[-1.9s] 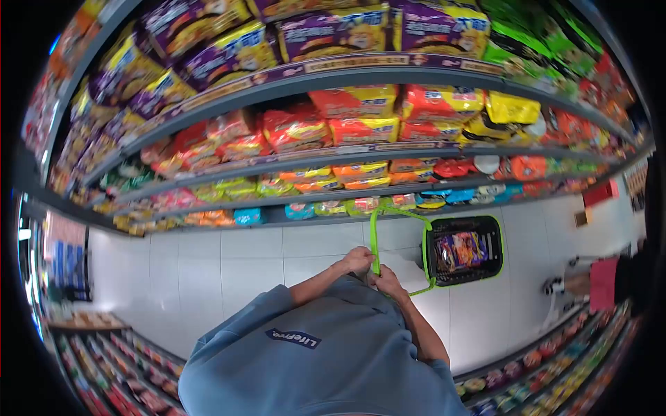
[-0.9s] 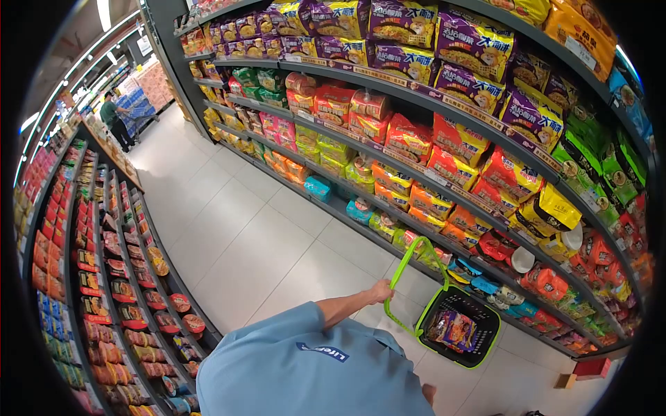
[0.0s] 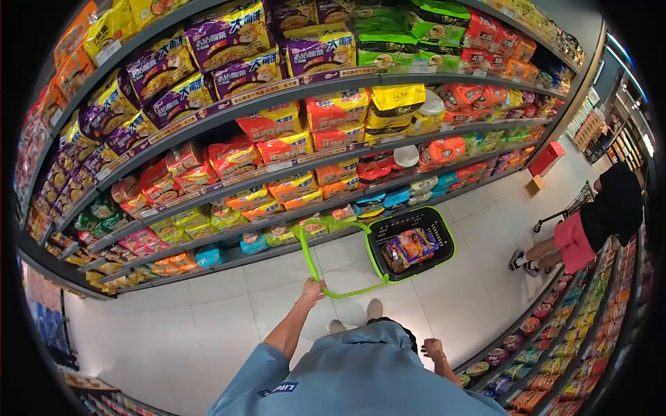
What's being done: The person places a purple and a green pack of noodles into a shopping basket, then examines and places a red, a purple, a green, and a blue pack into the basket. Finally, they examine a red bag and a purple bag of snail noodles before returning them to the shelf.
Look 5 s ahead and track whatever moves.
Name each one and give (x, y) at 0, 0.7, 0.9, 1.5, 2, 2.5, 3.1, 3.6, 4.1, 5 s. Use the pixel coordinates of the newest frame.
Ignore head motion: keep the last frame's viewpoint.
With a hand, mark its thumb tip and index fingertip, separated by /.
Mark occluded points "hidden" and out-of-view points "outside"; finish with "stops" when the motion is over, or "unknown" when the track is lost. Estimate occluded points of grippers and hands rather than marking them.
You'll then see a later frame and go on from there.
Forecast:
red snail noodle bag: (407, 246) (407, 246) (407, 246) (407, 246) (405, 246) (382, 256) (396, 258) stops
purple snail noodle bag: (423, 242) (423, 242) (423, 242) (423, 242) (423, 238) (378, 245) (375, 256) stops
purple and yellow noodle multipack: hidden hidden hidden hidden hidden (406, 241) (395, 245) (397, 240) (447, 182) (452, 180)
left hand: (325, 282)/(322, 280) (331, 296)/(324, 296) (349, 304)/(343, 305) (399, 264)/(396, 261) (409, 248)/(405, 238) (383, 256)/(381, 261) (388, 263)/(381, 259) (386, 265)/(384, 267) (405, 217)/(410, 222) (408, 214)/(420, 201)
right hand: (425, 341)/(423, 342) (455, 310)/(452, 313) (450, 297)/(447, 299) (421, 249)/(421, 253) (419, 244)/(418, 245) (394, 255)/(399, 252) (396, 254)/(403, 251) (400, 247)/(400, 249) (455, 187)/(454, 188) (512, 176)/(484, 153)

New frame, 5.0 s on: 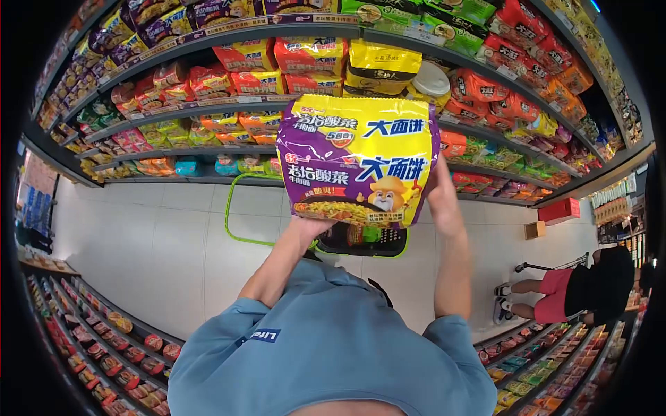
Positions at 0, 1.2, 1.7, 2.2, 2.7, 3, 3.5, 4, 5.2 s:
purple and yellow noodle multipack: (357, 161) outside outside outside outside outside outside stops
bright green noodle multipack: (371, 234) (371, 234) (371, 234) (371, 234) (371, 234) (371, 234) (371, 234) (371, 234) (384, 216)
left hand: (313, 183)/(333, 174) outside outside outside outside outside (291, 20)/(290, 11) (314, 234)/(316, 229) (316, 259)/(314, 256)
right hand: (439, 190)/(427, 145) outside outside outside outside outside (341, 183)/(344, 177) (364, 317)/(363, 318) (388, 221)/(389, 225)

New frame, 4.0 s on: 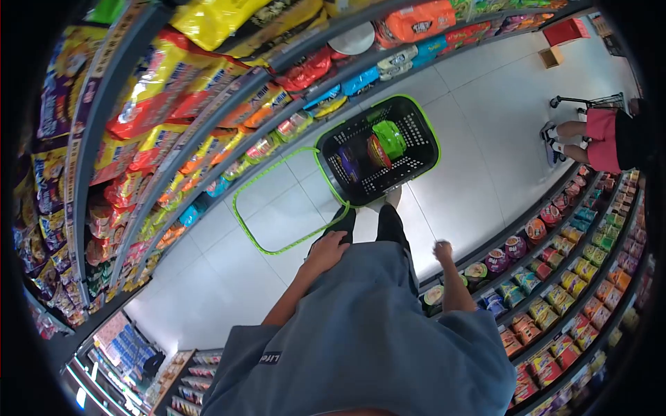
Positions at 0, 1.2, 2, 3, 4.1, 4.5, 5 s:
bright green noodle multipack: (390, 139) (400, 135) (420, 199) (365, 198) (286, 214) (290, 144) (284, 131)
left hand: (344, 244)/(342, 232) (360, 243)/(357, 238) (334, 238)/(376, 225) (261, 262)/(305, 238) (208, 237)/(234, 216) (190, 215)/(234, 168) (190, 219)/(233, 166)
right hand: (433, 244)/(433, 246) (408, 144)/(412, 146) (540, 160)/(500, 163) (433, 322)/(451, 267) (393, 403)/(539, 296) (426, 370)/(526, 62) (468, 347)/(508, 6)

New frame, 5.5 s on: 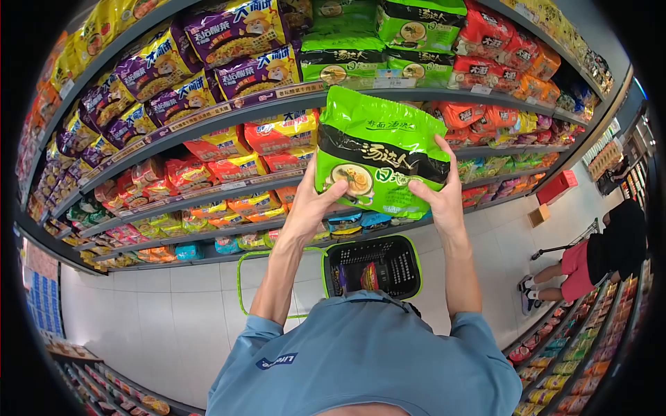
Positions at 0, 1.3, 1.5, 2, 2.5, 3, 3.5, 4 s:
bright green noodle multipack: (381, 154) (333, 16) (332, 16) (328, 13) (332, 13) stops
left hand: (336, 176)/(333, 153) (320, 32)/(297, 20) (319, 30)/(292, 25) (317, 34)/(286, 25) (318, 39)/(287, 22) (331, 63)/(309, 44) (300, 320)/(292, 312) (285, 309)/(285, 313)
right hand: (414, 182)/(436, 140) (365, 17)/outside (363, 15)/outside (366, 13)/outside (367, 22)/outside (361, 38)/(363, 25) (397, 248)/(397, 246) (398, 338)/(396, 338)

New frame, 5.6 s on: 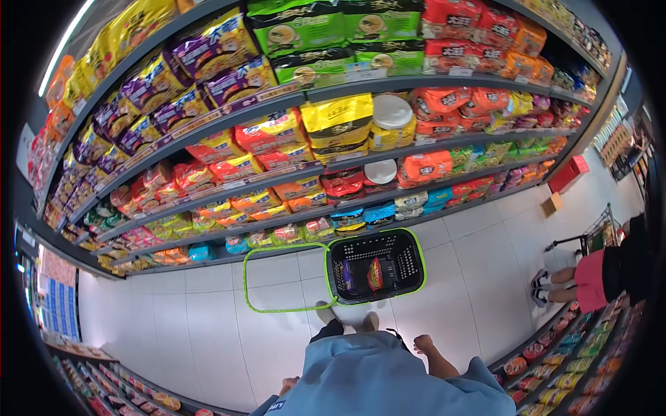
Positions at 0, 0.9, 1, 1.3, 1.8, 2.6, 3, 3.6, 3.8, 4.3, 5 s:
left hand: (303, 377)/(298, 376) (291, 353)/(290, 355) (292, 361)/(291, 362) (298, 369)/(298, 372) (288, 341)/(289, 342) (284, 354)/(283, 353) (322, 360)/(323, 359) (386, 330)/(382, 330) (404, 309)/(400, 310) (461, 242)/(458, 246) (471, 229)/(469, 232)
right hand: (414, 341)/(413, 343) (401, 327)/(399, 330) (402, 330)/(400, 332) (406, 319)/(405, 322) (398, 330)/(396, 334) (403, 359)/(401, 359) (434, 350)/(432, 350) (480, 339)/(477, 339) (480, 335)/(476, 336) (521, 271)/(518, 272) (540, 188)/(538, 188)

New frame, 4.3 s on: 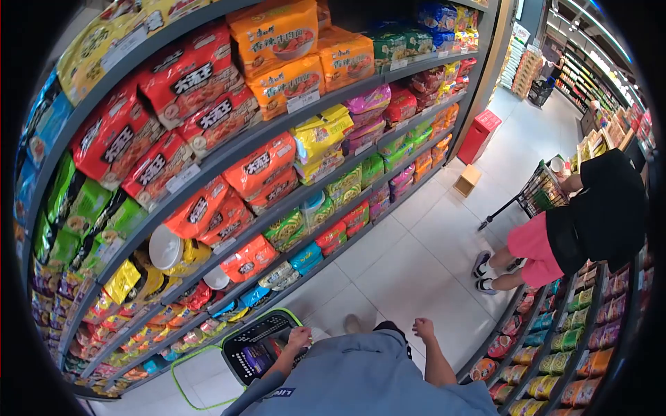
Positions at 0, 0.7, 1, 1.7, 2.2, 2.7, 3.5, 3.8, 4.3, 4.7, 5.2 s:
dark green noodle multipack: (389, 47) (389, 47) (389, 47) (389, 47) (386, 45) (385, 23) (416, 38) (417, 53) (403, 89) (394, 125) (389, 133)
left hand: (310, 331)/(311, 333) (325, 306)/(326, 308) (344, 247)/(344, 252) (356, 180)/(352, 182) (403, 90)/(398, 89) (398, 58)/(387, 59) (421, 62)/(414, 61) (400, 57)/(408, 57) (385, 95)/(398, 90) (371, 142)/(390, 129) unknown
right hand: (415, 322)/(414, 322) (417, 207)/(416, 208) (414, 98)/(412, 96) (390, 31)/(385, 26) (385, 30)/(380, 29) (393, 5)/(388, 1) (426, 18)/(424, 18) (434, 25)/(427, 21) (442, 78)/(423, 72) (442, 109)/(419, 100) (446, 118)/(420, 112)

